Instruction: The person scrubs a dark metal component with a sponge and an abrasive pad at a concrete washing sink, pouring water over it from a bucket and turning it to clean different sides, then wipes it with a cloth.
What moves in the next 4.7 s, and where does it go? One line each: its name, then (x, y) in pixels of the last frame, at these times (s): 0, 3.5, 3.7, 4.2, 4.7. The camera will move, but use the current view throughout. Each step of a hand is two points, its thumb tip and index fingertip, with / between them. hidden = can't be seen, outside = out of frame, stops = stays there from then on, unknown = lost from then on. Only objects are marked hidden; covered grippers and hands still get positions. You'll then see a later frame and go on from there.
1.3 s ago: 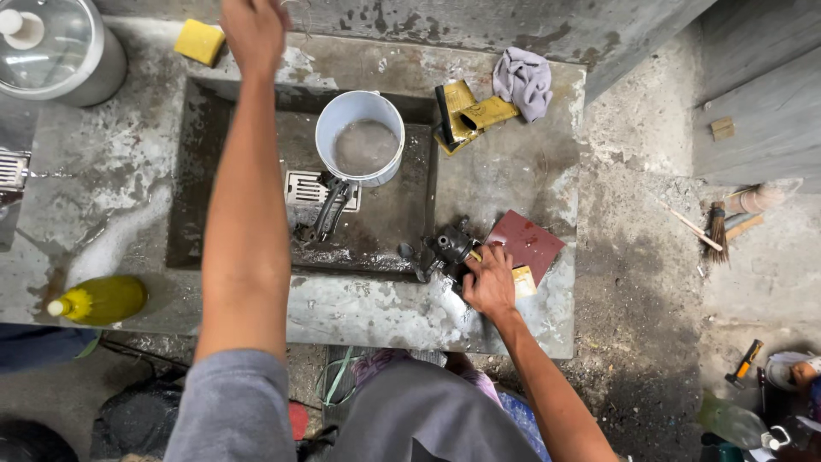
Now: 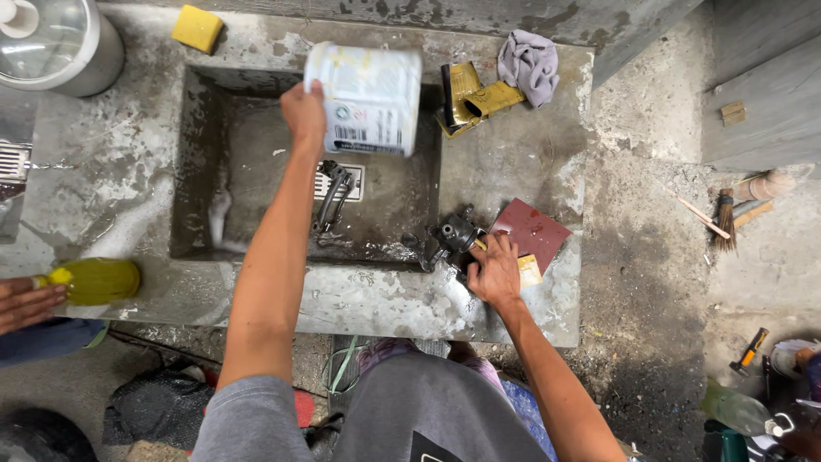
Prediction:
white plastic bucket: (363, 99) (356, 131) stops
left hand: (321, 77)/(325, 79) (340, 25)/outside (438, 197)/(433, 185) (466, 218)/(460, 208) (463, 217)/(460, 211)

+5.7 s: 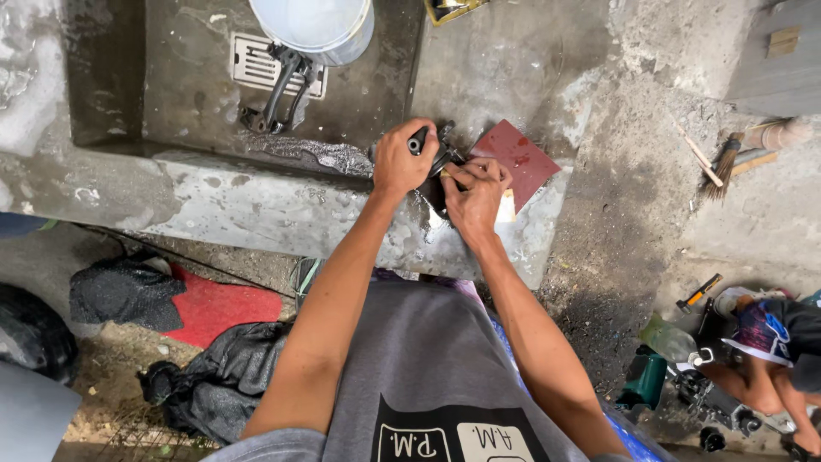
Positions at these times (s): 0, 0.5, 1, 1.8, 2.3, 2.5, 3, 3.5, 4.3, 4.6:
black sandpaper sheet with yellow backing: (452, 177) (450, 180) (454, 182) (499, 197) (539, 237) (547, 228) (565, 233) (547, 227) (523, 221) (468, 179)
left hand: (434, 133)/(432, 127) (436, 134)/(436, 128) (439, 134)/(440, 129) (452, 180)/(445, 155) (532, 226)/(526, 213) (528, 213)/(521, 209) (527, 225)/(532, 221) (518, 215)/(523, 204) (458, 182)/(455, 182) (450, 143)/(440, 123)
right hand: (446, 180)/(449, 171) (439, 186)/(437, 179) (453, 177)/(452, 169) (508, 198)/(514, 189) (556, 240)/(539, 227) (551, 254)/(544, 238) (595, 230)/(566, 211) (561, 224)/(561, 211) (502, 209)/(503, 211) (472, 189)/(474, 181)

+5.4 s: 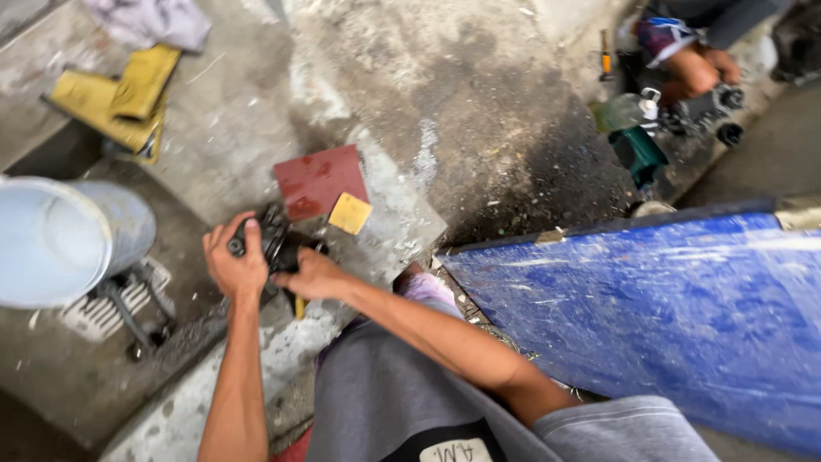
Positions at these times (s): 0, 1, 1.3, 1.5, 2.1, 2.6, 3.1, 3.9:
dark metal component: (273, 246) (273, 239) (270, 240) (271, 239) (271, 236) (270, 235) (272, 235) (290, 240)
black sandpaper sheet with yellow backing: (294, 276) (297, 265) (303, 247) (310, 277) (289, 261) (287, 260) (294, 259) (305, 244)
left hand: (253, 223)/(251, 215) (264, 215)/(255, 210) (262, 217)/(253, 212) (263, 216)/(254, 212) (262, 216)/(255, 212) (263, 216)/(256, 213) (263, 215)/(254, 213) (269, 211)/(259, 209)
right hand: (267, 279)/(274, 269) (272, 269)/(280, 269) (292, 275)/(297, 268) (293, 277)/(300, 267) (301, 270)/(294, 252) (302, 266)/(285, 247) (305, 258)/(292, 242) (308, 258)/(304, 248)

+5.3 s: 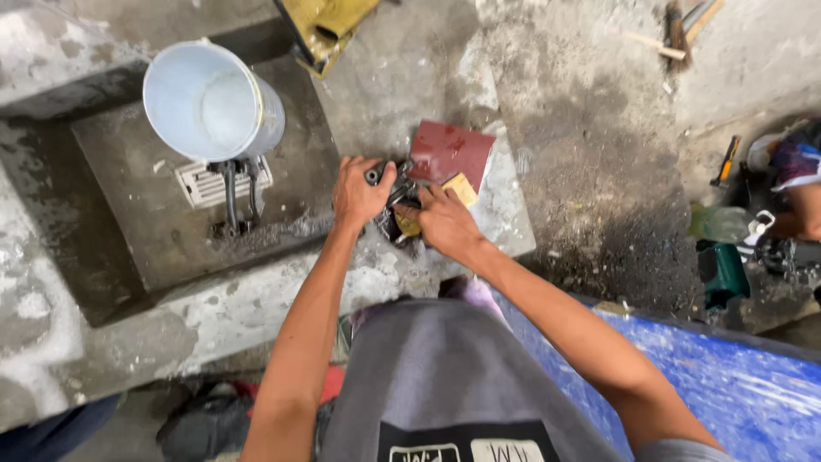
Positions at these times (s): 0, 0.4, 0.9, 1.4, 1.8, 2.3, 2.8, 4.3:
dark metal component: (398, 199) (397, 201) (411, 177) (431, 169) (434, 177) (437, 178) stops
black sandpaper sheet with yellow backing: (408, 221) (482, 173) (460, 158) (440, 156) (442, 166) (435, 165) (443, 170) (447, 173)
left hand: (395, 161)/(381, 158) (399, 155)/(372, 155) (408, 130)/(389, 131) (419, 124)/(404, 127) (424, 129)/(408, 128) (423, 128)/(406, 129) (428, 131)/(413, 135) (424, 133)/(411, 139)
right hand: (431, 221)/(404, 206) (465, 182)/(457, 185) (466, 166)/(458, 152) (460, 161)/(437, 144) (454, 173)/(435, 172) (454, 160)/(429, 150) (459, 180)/(444, 168) (461, 177)/(445, 168)

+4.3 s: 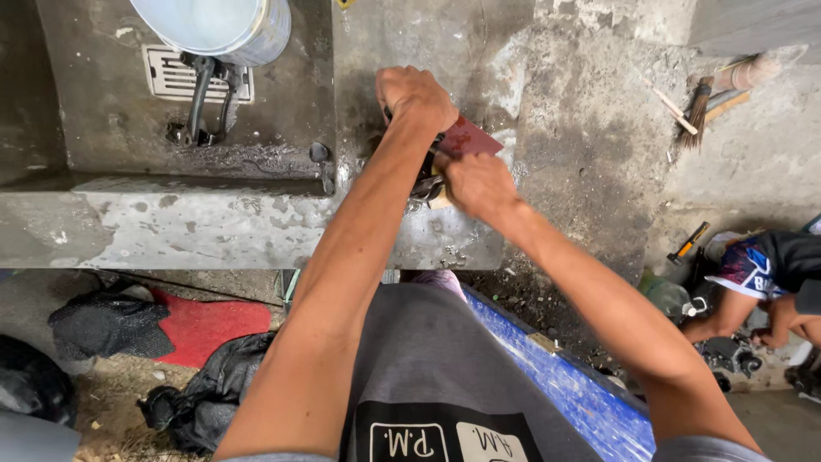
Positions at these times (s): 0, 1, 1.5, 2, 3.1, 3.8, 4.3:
dark metal component: (428, 173) (432, 174) (431, 162) (440, 166) (443, 132) (369, 155) (344, 130)
black sandpaper sheet with yellow backing: (437, 166) hidden hidden hidden hidden hidden (360, 161)
left hand: (429, 114)/(414, 115) (440, 115)/(418, 101) (436, 104)/(417, 98) (445, 106)/(422, 88) (446, 106)/(438, 88) (373, 83)/(401, 129) (297, 132)/(344, 114)
right hand: (451, 175)/(438, 160) (452, 172)/(450, 166) (454, 180)/(452, 173) (459, 189)/(455, 154) (450, 167)/(454, 163) (386, 189)/(411, 188) (362, 189)/(387, 186)

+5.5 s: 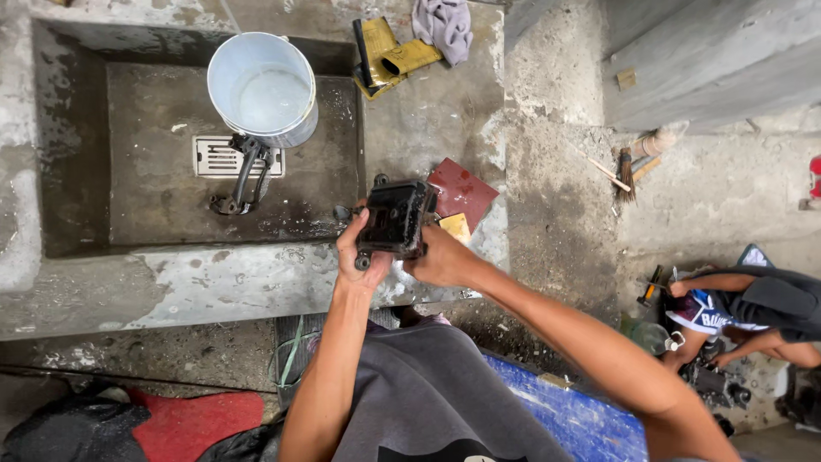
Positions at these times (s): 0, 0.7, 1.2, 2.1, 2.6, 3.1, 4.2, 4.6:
dark metal component: (395, 219) (404, 233) (414, 239) (421, 237) (428, 228) (416, 220) (422, 225) (406, 216)
black sandpaper sheet with yellow backing: hidden hidden hidden hidden hidden (432, 231) (441, 252) (430, 256)
left hand: (366, 214)/(374, 200) (377, 223)/(392, 210) (383, 225)/(393, 216) (388, 222)/(408, 216) (396, 221)/(418, 218) (389, 214)/(421, 208) (391, 222)/(416, 217) (368, 218)/(402, 214)
right hand: (412, 263)/(407, 250) (442, 269)/(438, 260) (428, 288)/(423, 262) (463, 266)/(463, 266) (433, 280)/(428, 260) (448, 254)/(455, 248) (446, 269)/(448, 266) (415, 241)/(416, 255)

